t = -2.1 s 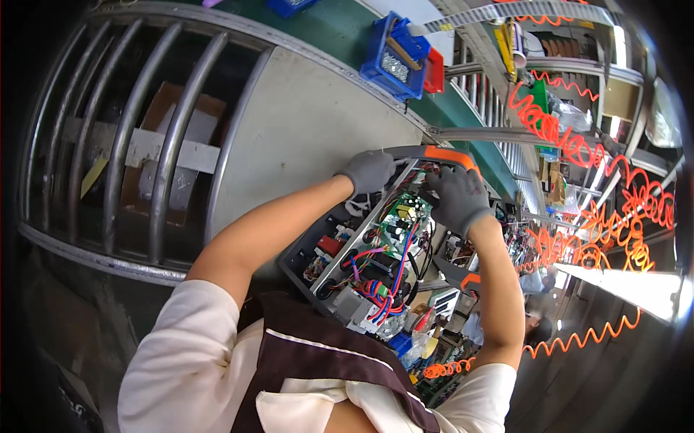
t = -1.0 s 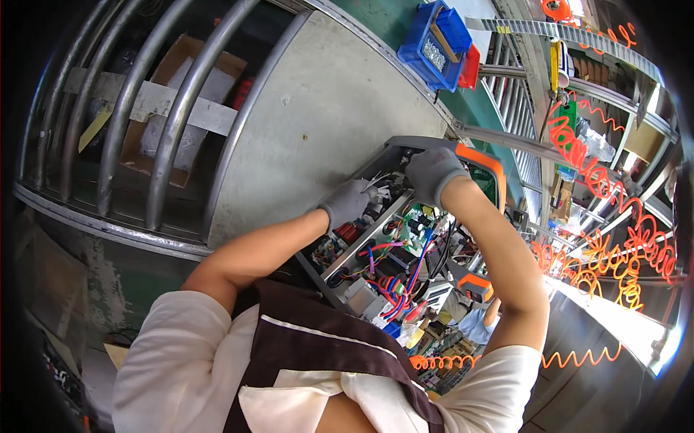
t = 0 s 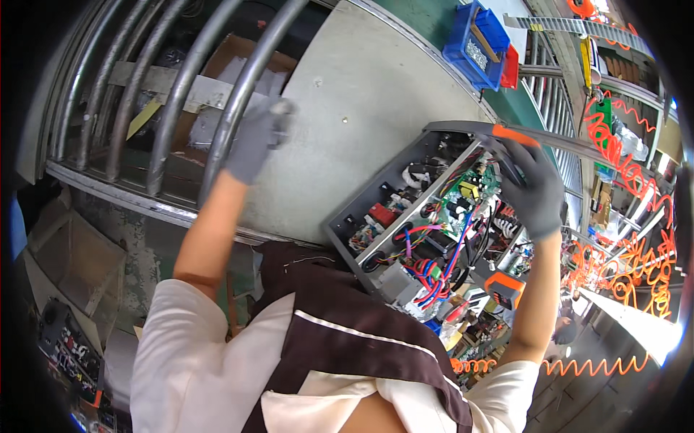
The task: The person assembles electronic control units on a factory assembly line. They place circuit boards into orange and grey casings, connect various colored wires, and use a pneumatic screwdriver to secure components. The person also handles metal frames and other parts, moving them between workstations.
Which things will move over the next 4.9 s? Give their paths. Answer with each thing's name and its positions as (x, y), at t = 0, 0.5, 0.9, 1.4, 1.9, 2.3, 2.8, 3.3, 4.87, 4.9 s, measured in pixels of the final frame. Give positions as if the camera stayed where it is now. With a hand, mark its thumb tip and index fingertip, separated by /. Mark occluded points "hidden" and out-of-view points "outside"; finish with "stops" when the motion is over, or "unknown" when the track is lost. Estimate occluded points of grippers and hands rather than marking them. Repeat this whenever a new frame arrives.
open orange and grey electronic unit: (432, 225) (432, 225) (432, 225) (432, 225) (426, 202) (421, 195) (425, 194) (397, 171) (367, 157) (369, 157)
white cable tie offcuts: (282, 110) (144, 151) hidden hidden hidden hidden hidden hidden hidden hidden
small cutting pliers: (503, 162) (502, 292) (456, 331) (389, 332) hidden hidden hidden hidden hidden hidden
red and blue wire bundle: (429, 279) (429, 279) (429, 279) (429, 279) (429, 279) (429, 279) (429, 279) (429, 279) (421, 341) (426, 341)
left hand: (287, 109)/(291, 112) (154, 150)/(162, 145) (193, 129)/(188, 131) (182, 132)/(180, 123) (298, 205)/(318, 190) (278, 202)/(279, 240) (246, 214)/(263, 247) (236, 208)/(237, 241) (325, 156)/(336, 129) (316, 157)/(329, 124)
right hand: (509, 176)/(510, 144) (493, 293)/(508, 276) (447, 331)/(452, 325) (380, 331)/(384, 329) (383, 359)/(389, 362) (383, 335)/(409, 318) (363, 331)/(388, 312) (497, 174)/(528, 145) (467, 240)/(511, 228) (471, 243)/(516, 237)

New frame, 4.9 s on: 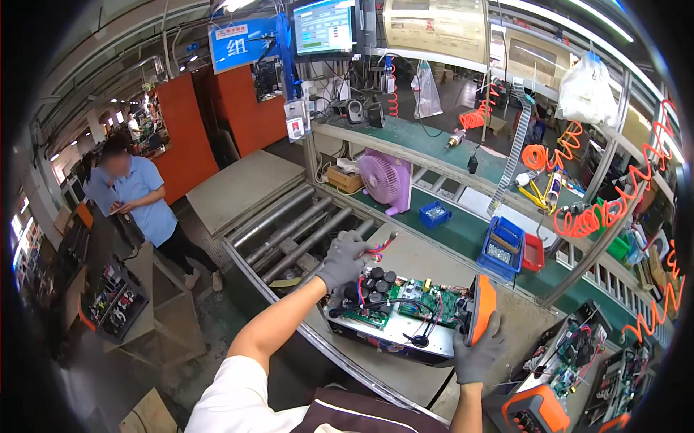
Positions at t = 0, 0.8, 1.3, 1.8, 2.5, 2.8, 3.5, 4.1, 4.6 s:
open orange and grey electronic unit: (412, 312) (395, 301) stops
red and blue wire bundle: (371, 258) (350, 266) (340, 264) (328, 256) (305, 235) (308, 233) (316, 233) (323, 242) (327, 243)
left hand: (368, 259)/(372, 247) (362, 266)/(357, 263) (351, 260)/(362, 254) (337, 260)/(338, 234) (319, 241)/(325, 249) (320, 245)/(325, 251) (301, 245)/(312, 245) (322, 264)/(328, 260) (315, 254)/(321, 258)
right hand: (469, 336)/(499, 313) (371, 286)/(349, 293) (325, 303)/(323, 303) (328, 296)/(332, 302) (317, 276)/(323, 283) (312, 274)/(322, 274) (301, 286)/(300, 281) (312, 268)/(312, 273) (325, 279)/(327, 271)

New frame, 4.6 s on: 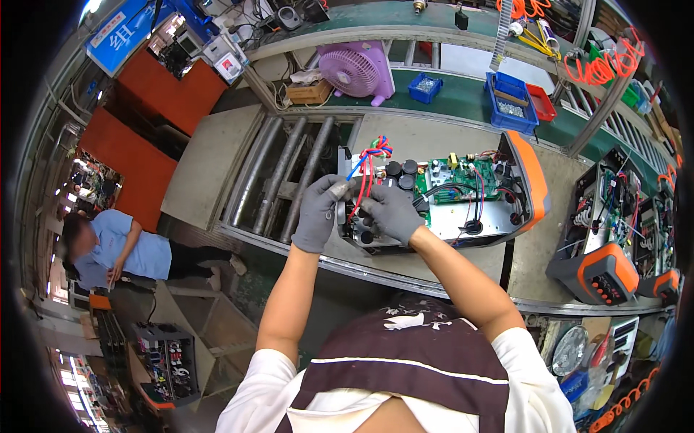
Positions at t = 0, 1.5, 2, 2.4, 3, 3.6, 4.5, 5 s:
red and blue wire bundle: (367, 165) (379, 165) (366, 170) (363, 169) (364, 170) (359, 181) (369, 171) (371, 171)
left hand: (343, 184)/(351, 185) (332, 189)/(330, 181) (325, 196)/(326, 183) (322, 198)/(318, 180) (326, 196)/(326, 181) (357, 195)/(342, 178) (336, 201)/(332, 186) (343, 201)/(341, 186)
right hand: (362, 207)/(359, 197) (340, 206)/(339, 202) (356, 200)/(363, 194) (352, 196)/(354, 192) (358, 200)/(359, 191) (364, 198)/(364, 188) (366, 207)/(368, 198) (371, 199)/(373, 202)

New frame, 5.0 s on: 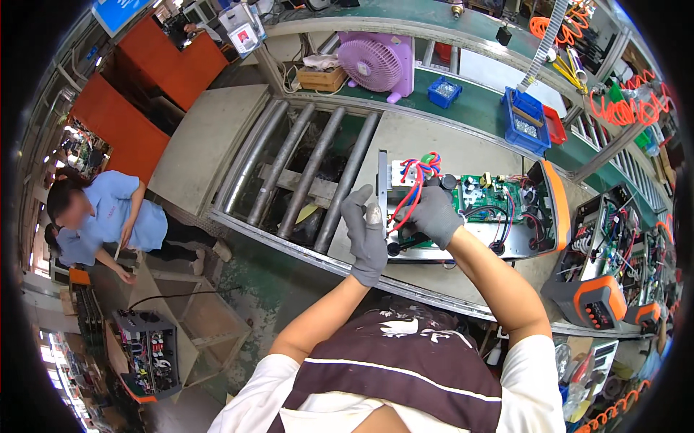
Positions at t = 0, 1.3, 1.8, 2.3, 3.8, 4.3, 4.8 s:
left hand: (372, 209)/(366, 190) (507, 350)/(520, 343) (542, 405)/(542, 404) (535, 397)/(535, 397) (567, 398)/(558, 404) (512, 319)/(508, 328) (341, 269)/(352, 269)
right hand: (398, 209)/(398, 212) (528, 368)/(531, 362) (528, 424)/(528, 425) (533, 416)/(532, 415) (543, 432)/(542, 430) (537, 334)/(538, 332) (387, 237)/(390, 233)

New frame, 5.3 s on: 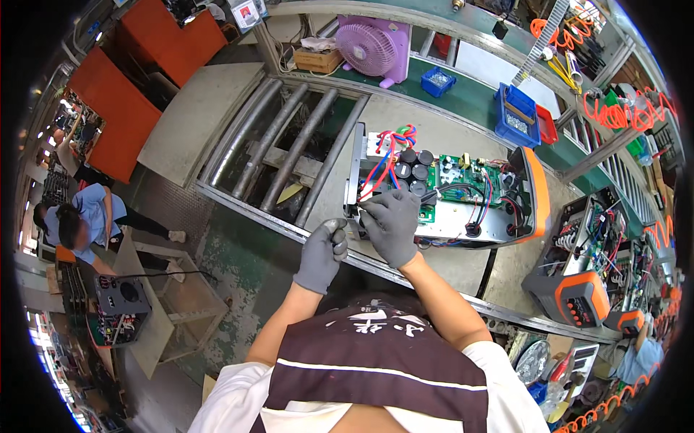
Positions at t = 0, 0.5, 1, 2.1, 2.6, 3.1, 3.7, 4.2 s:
left hand: (334, 222)/(342, 224) (331, 215)/(338, 219) (332, 214)/(338, 221) (332, 215)/(335, 222) (331, 215)/(336, 220) (328, 214)/(333, 220) (322, 210)/(325, 213) (323, 220)/(334, 221)
right hand: (366, 214)/(367, 209) (360, 205)/(362, 201) (366, 196)/(365, 194) (367, 186)/(368, 183) (361, 196)/(362, 190) (359, 189)/(361, 182) (352, 178)/(352, 179) (360, 205)/(363, 201)

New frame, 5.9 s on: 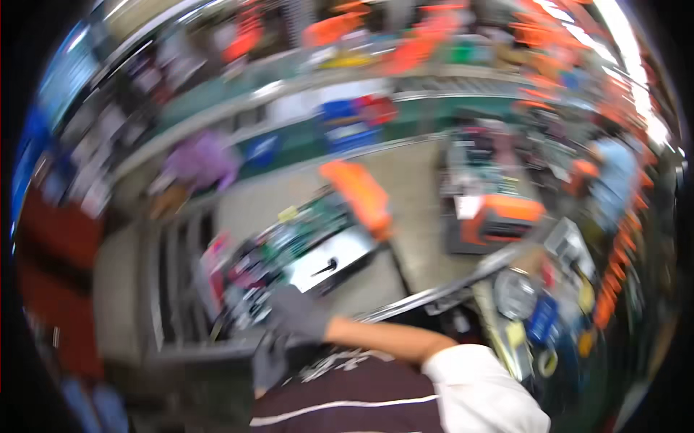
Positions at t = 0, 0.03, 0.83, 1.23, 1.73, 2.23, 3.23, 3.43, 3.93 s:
left hand: (280, 339)/(278, 327) (282, 339)/(279, 326) (218, 319)/(222, 318) (215, 311)/(218, 318) (219, 315)/(225, 317) (228, 313)/(232, 315) (226, 316)/(231, 317) (225, 318)/(233, 320) (249, 330)/(261, 335)
right hand: (277, 322)/(276, 309) (278, 317)/(276, 304) (231, 309)/(234, 305) (228, 304)/(232, 301) (229, 299)/(231, 296) (241, 306)/(242, 303) (236, 306)/(239, 302) (240, 308)/(242, 303) (264, 336)/(260, 331)

